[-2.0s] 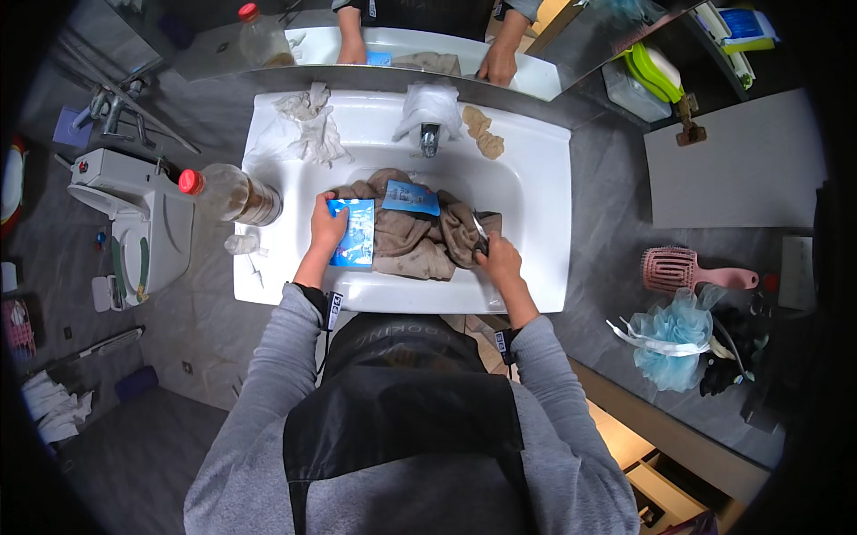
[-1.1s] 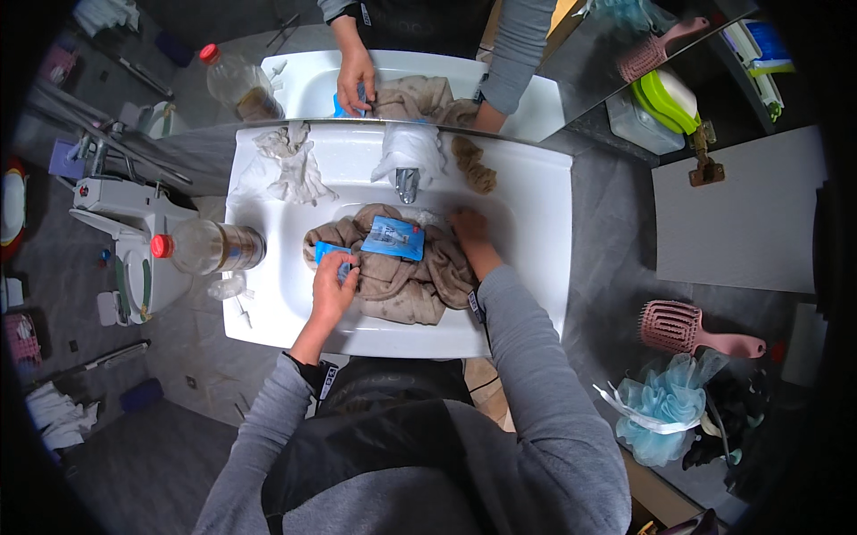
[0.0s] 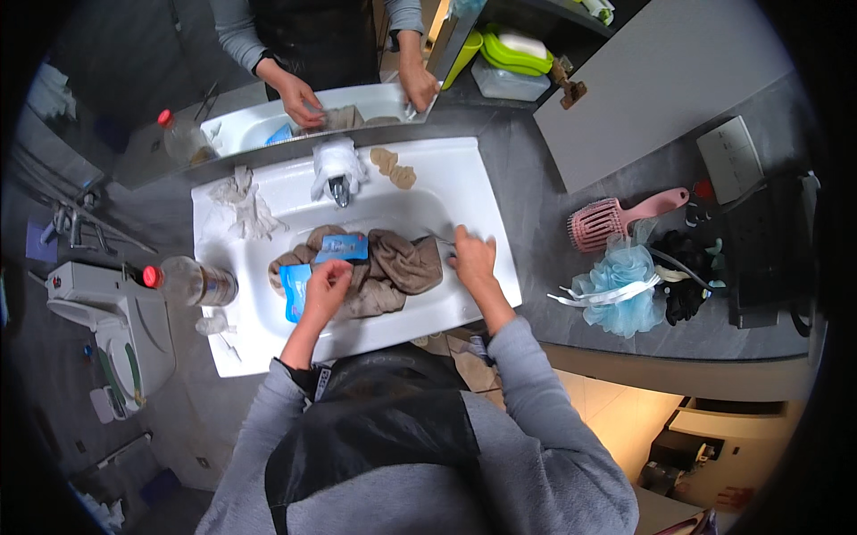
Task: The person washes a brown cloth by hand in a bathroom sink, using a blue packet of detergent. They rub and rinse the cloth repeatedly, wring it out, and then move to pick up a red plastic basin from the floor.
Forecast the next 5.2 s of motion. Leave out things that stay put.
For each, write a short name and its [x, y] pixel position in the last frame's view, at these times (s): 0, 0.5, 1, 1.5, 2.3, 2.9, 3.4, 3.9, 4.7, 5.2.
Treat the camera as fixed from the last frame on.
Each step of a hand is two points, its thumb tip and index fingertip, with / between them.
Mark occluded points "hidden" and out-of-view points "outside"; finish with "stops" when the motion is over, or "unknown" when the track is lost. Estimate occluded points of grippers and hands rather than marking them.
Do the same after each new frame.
black-handled scissors: [449, 243] [407, 256] [432, 294] [397, 300] [390, 300] [394, 303] [425, 266] hidden hidden hidden
left hand: [349, 277]/[350, 271] [386, 285]/[397, 271] [358, 295]/[359, 287] [335, 311]/[337, 301] [365, 305]/[375, 300] [363, 265]/[398, 270] [326, 236]/[351, 212] [348, 209]/[374, 206] [332, 220]/[351, 218] [325, 239]/[344, 233]
right hand: [456, 258]/[460, 240] [421, 271]/[425, 253] [439, 298]/[435, 288] [416, 302]/[404, 292] [398, 285]/[387, 300] [413, 296]/[395, 300] [444, 285]/[441, 278] unknown

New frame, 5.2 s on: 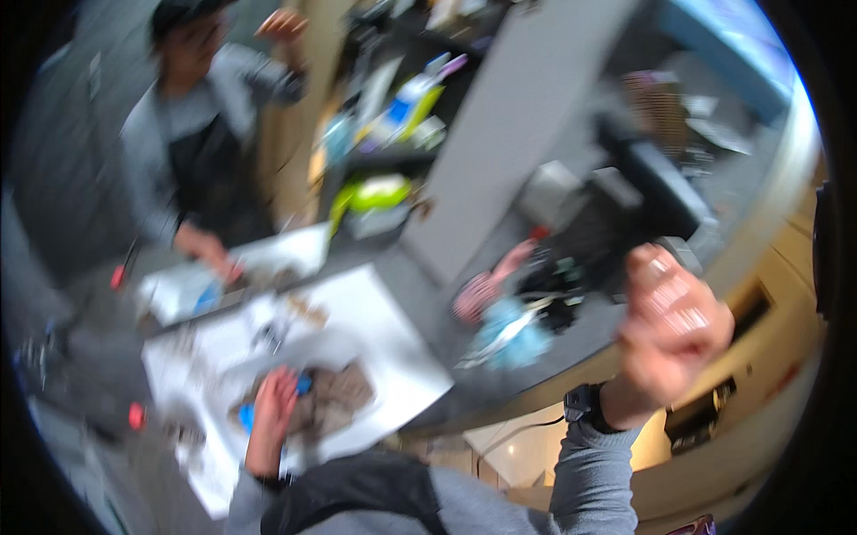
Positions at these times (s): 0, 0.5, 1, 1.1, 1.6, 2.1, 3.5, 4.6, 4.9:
blue detergent packet with red mark: [303, 384] [303, 384] [303, 384] [303, 384] [283, 380] [301, 395] [312, 394] [303, 370] [302, 375]
left hand: [270, 376]/[284, 369] [233, 426]/[244, 420] [238, 432]/[248, 428] [242, 431]/[251, 427] [267, 414]/[276, 412] [293, 407]/[302, 407] [302, 402]/[303, 393] [302, 380]/[302, 378] [293, 385]/[293, 384]
right hand: [624, 349]/[637, 329] [585, 410]/[570, 384] [570, 373]/[562, 381] [560, 365]/[551, 375] [279, 395]/[279, 390] [322, 409]/[320, 404] [316, 390]/[322, 391] [306, 374]/[314, 375] [304, 372]/[313, 369]

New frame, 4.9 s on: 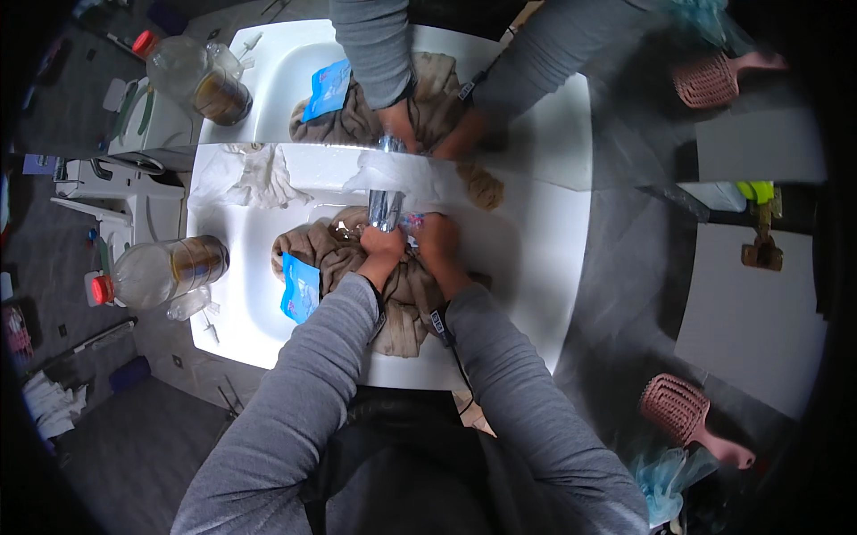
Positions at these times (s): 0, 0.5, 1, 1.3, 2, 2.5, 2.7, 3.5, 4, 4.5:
blue detergent packet with red mark: [411, 227] [404, 222] [399, 221] [400, 216] [433, 229] [430, 279] [432, 272] [418, 248] [417, 244] [416, 240]
left hand: [393, 228]/[394, 226] [402, 250]/[401, 245] [405, 262]/[404, 245] [409, 253]/[402, 239] [408, 258]/[407, 255] [419, 277]/[415, 267] [411, 282]/[407, 267] [407, 241]/[408, 236] [396, 223]/[395, 220] [410, 240]/[400, 232]
right hand: [415, 225]/[429, 228] [411, 228]/[418, 225] [409, 234]/[413, 236] [410, 228]/[414, 230] [443, 226]/[451, 230] [436, 259]/[432, 241] [444, 260]/[435, 241] [421, 240]/[419, 236] [414, 220]/[418, 218] [416, 243]/[417, 230]

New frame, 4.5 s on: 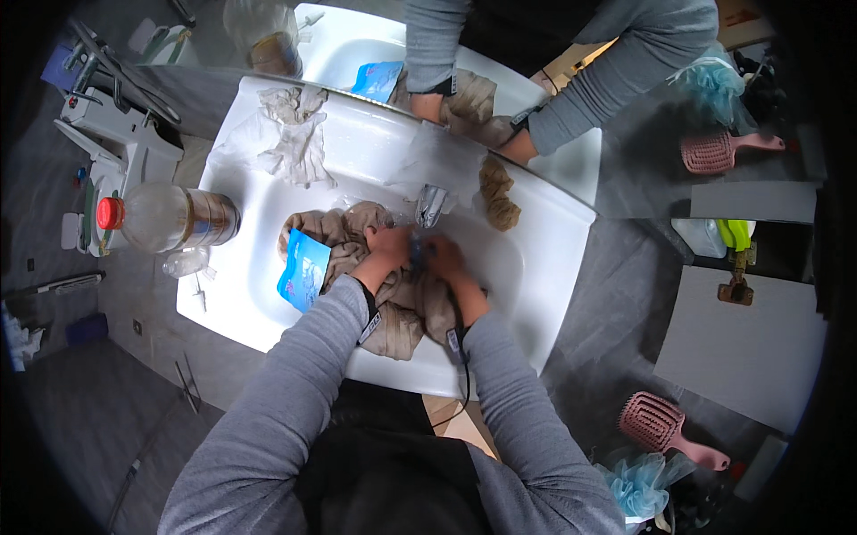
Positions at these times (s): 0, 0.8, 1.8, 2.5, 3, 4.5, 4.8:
light blue detergent packet: [304, 270] [304, 270] [304, 270] [313, 257] [316, 254] [415, 243] [400, 251]
blue detergent packet with red mark: [416, 249] [415, 252] [433, 237] [486, 267] stops
left hand: [412, 248]/[402, 238] [414, 261]/[403, 237] [415, 238]/[414, 228] [330, 291]/[292, 246] [322, 291]/[300, 260] [404, 242]/[413, 231] [382, 251]/[392, 236]
right hand: [417, 251]/[420, 240] [410, 235]/[423, 228] [448, 240]/[451, 245] [537, 323]/[538, 319] [330, 267]/[333, 272] [423, 254]/[421, 238] [414, 258]/[414, 237]

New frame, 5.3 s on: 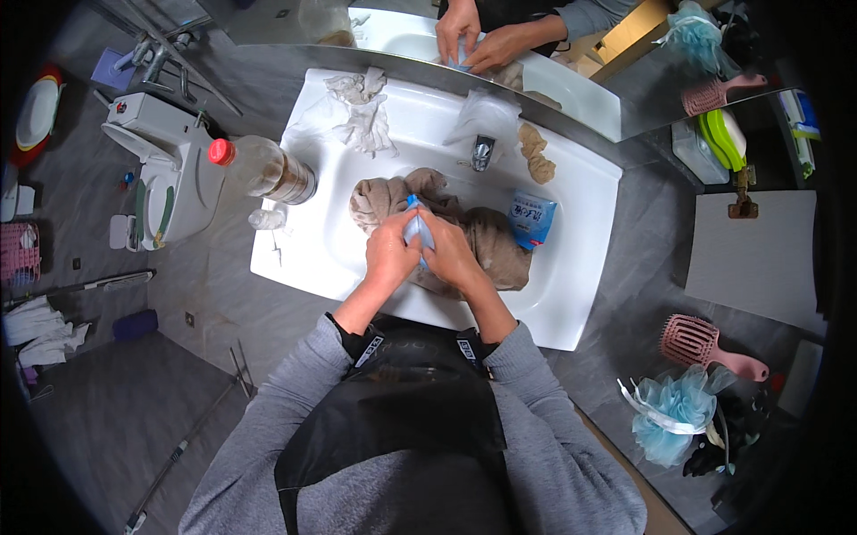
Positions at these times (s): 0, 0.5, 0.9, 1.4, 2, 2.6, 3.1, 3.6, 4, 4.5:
light blue detergent packet: [418, 230] [475, 201] [463, 193] [439, 196] [462, 209] [464, 214] [465, 211] [464, 212] [459, 196] [467, 193]
brown cloth: [437, 237] [437, 237] [427, 243] [420, 244] [433, 240] stops
left hand: [408, 237]/[414, 211] [408, 217]/[410, 203] [438, 213]/[428, 202] [438, 225]/[427, 224] [459, 124]/[487, 166] [448, 203]/[450, 193] [450, 206]/[450, 198] [461, 200]/[457, 196] [446, 202]/[449, 188] [461, 191]/[465, 185]
right hand: [427, 245]/[421, 212] [485, 218]/[481, 211] [469, 204]/[468, 200] [450, 200]/[450, 198] [460, 191]/[460, 183] [468, 208]/[469, 203] [467, 205]/[466, 199] [474, 214]/[469, 203] [465, 216]/[468, 209] [472, 206]/[470, 203]

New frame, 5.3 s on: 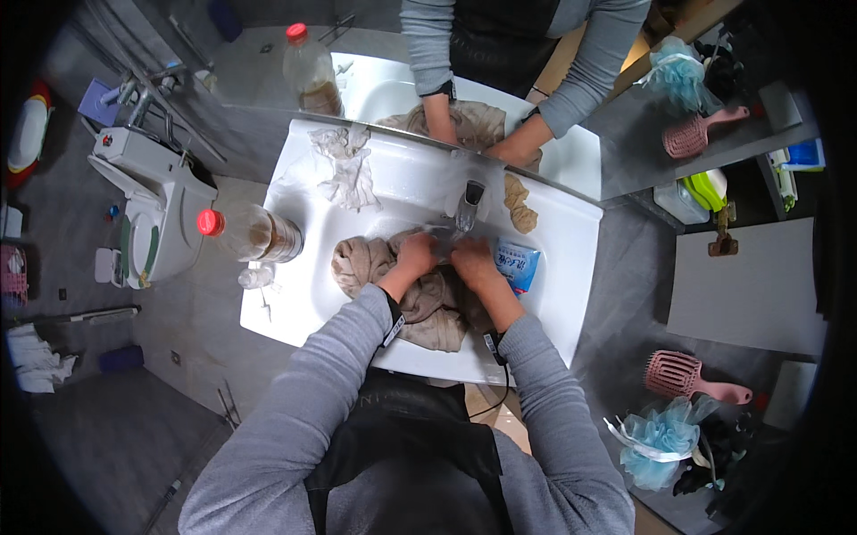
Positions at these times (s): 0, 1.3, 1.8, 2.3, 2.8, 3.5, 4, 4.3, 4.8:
light blue detergent packet: [443, 245] [432, 243] [440, 242] [420, 246] [436, 245] [435, 252] [433, 253] [460, 250] [432, 252]
left hand: [449, 255]/[443, 246] [424, 237]/[431, 245] [427, 239]/[432, 243] [400, 230]/[411, 234] [432, 229]/[436, 229] [434, 230]/[445, 234] [434, 230]/[443, 235] [458, 224]/[462, 227] [424, 230]/[428, 239]
right hand: [463, 261]/[463, 257] [418, 267]/[426, 258] [425, 262]/[438, 258] [451, 240]/[426, 231] [435, 264]/[437, 257] [433, 267]/[433, 268] [439, 253]/[439, 252] [477, 237]/[473, 237] [431, 262]/[430, 254]

